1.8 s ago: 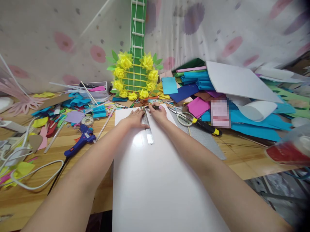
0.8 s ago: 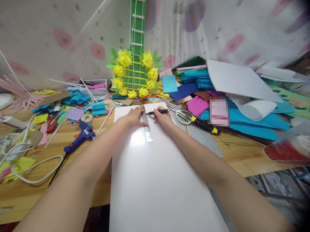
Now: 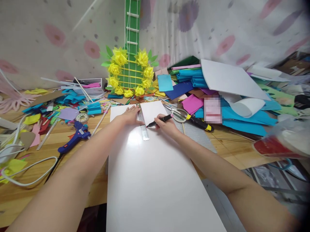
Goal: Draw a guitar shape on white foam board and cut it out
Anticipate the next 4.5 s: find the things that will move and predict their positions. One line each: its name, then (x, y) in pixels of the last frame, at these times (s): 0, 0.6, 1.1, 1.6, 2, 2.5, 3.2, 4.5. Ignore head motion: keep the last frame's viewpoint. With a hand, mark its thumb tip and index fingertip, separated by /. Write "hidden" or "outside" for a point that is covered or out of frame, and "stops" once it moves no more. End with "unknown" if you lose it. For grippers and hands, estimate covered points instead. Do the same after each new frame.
metal ruler: (143, 122) (144, 123) (143, 122) (141, 118) (142, 124) (144, 131) (144, 132) (143, 129)
black marker with pink tip: (160, 121) (163, 126) (164, 121) (164, 122) (164, 122) (164, 123) (164, 123) (163, 119)
left hand: (145, 125)/(141, 109) (145, 125)/(141, 109) (145, 127)/(142, 110) (144, 127)/(140, 112) (145, 133)/(142, 116) (147, 141)/(144, 122) (147, 142)/(144, 123) (146, 139)/(143, 121)
right hand: (155, 119)/(157, 124) (158, 122)/(160, 128) (162, 117)/(161, 122) (161, 118)/(161, 123) (161, 118)/(161, 122) (162, 119)/(161, 123) (162, 119)/(161, 123) (161, 115)/(160, 119)

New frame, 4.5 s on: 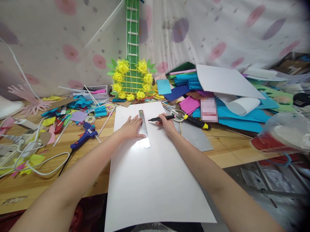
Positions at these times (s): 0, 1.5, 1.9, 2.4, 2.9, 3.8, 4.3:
black marker with pink tip: (161, 119) (160, 120) (157, 121) (158, 127) (160, 129) stops
right hand: (159, 115)/(158, 118) (157, 117)/(157, 121) (153, 120)/(152, 121) (154, 125)/(154, 129) (154, 127)/(157, 132) (156, 128)/(159, 134) (157, 129)/(159, 134)

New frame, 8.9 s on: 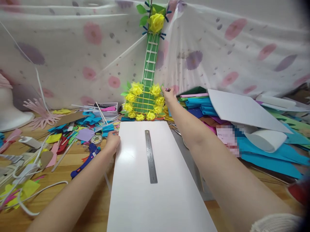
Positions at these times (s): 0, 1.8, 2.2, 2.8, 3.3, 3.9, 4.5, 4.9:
white foam board: (153, 173) hidden (140, 135) (141, 138) stops
black marker with pink tip: (168, 90) hidden (197, 84) (179, 109) (160, 136) (146, 138) stops
green craft guitar with yellow flowers: (147, 89) hidden (188, 90) (185, 95) stops

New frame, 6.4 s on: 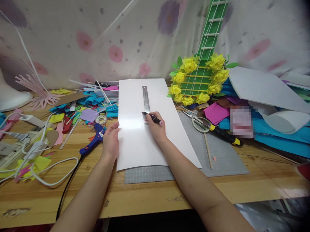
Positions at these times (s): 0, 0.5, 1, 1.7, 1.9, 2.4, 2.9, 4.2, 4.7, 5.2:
black marker with pink tip: (152, 117) (153, 118) (152, 119) (148, 124) (152, 120) (149, 122) (145, 127) (149, 128) (147, 130) (147, 131)
right hand: (149, 115)/(149, 116) (150, 115)/(149, 117) (149, 117)/(148, 119) (145, 122)/(144, 124) (148, 118)/(148, 120) (144, 121)/(144, 122) (141, 125)/(141, 127) (144, 127)/(145, 130) (142, 129)/(143, 131) (143, 132)/(144, 134)

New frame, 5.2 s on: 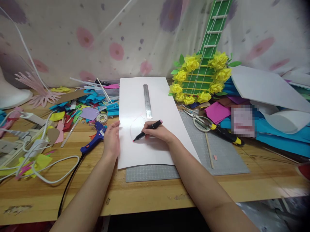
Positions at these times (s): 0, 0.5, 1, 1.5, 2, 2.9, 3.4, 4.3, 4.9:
black marker with pink tip: (148, 130) (148, 128) (154, 117) (153, 118) (152, 118) (150, 121) (148, 124) (146, 131) (150, 134)
right hand: (144, 131)/(145, 133) (144, 129)/(143, 129) (151, 114)/(150, 115) (151, 116)/(149, 117) (150, 117)/(148, 118) (147, 120)/(145, 120) (145, 123)/(142, 124) (144, 131)/(142, 133) (148, 134)/(146, 136)

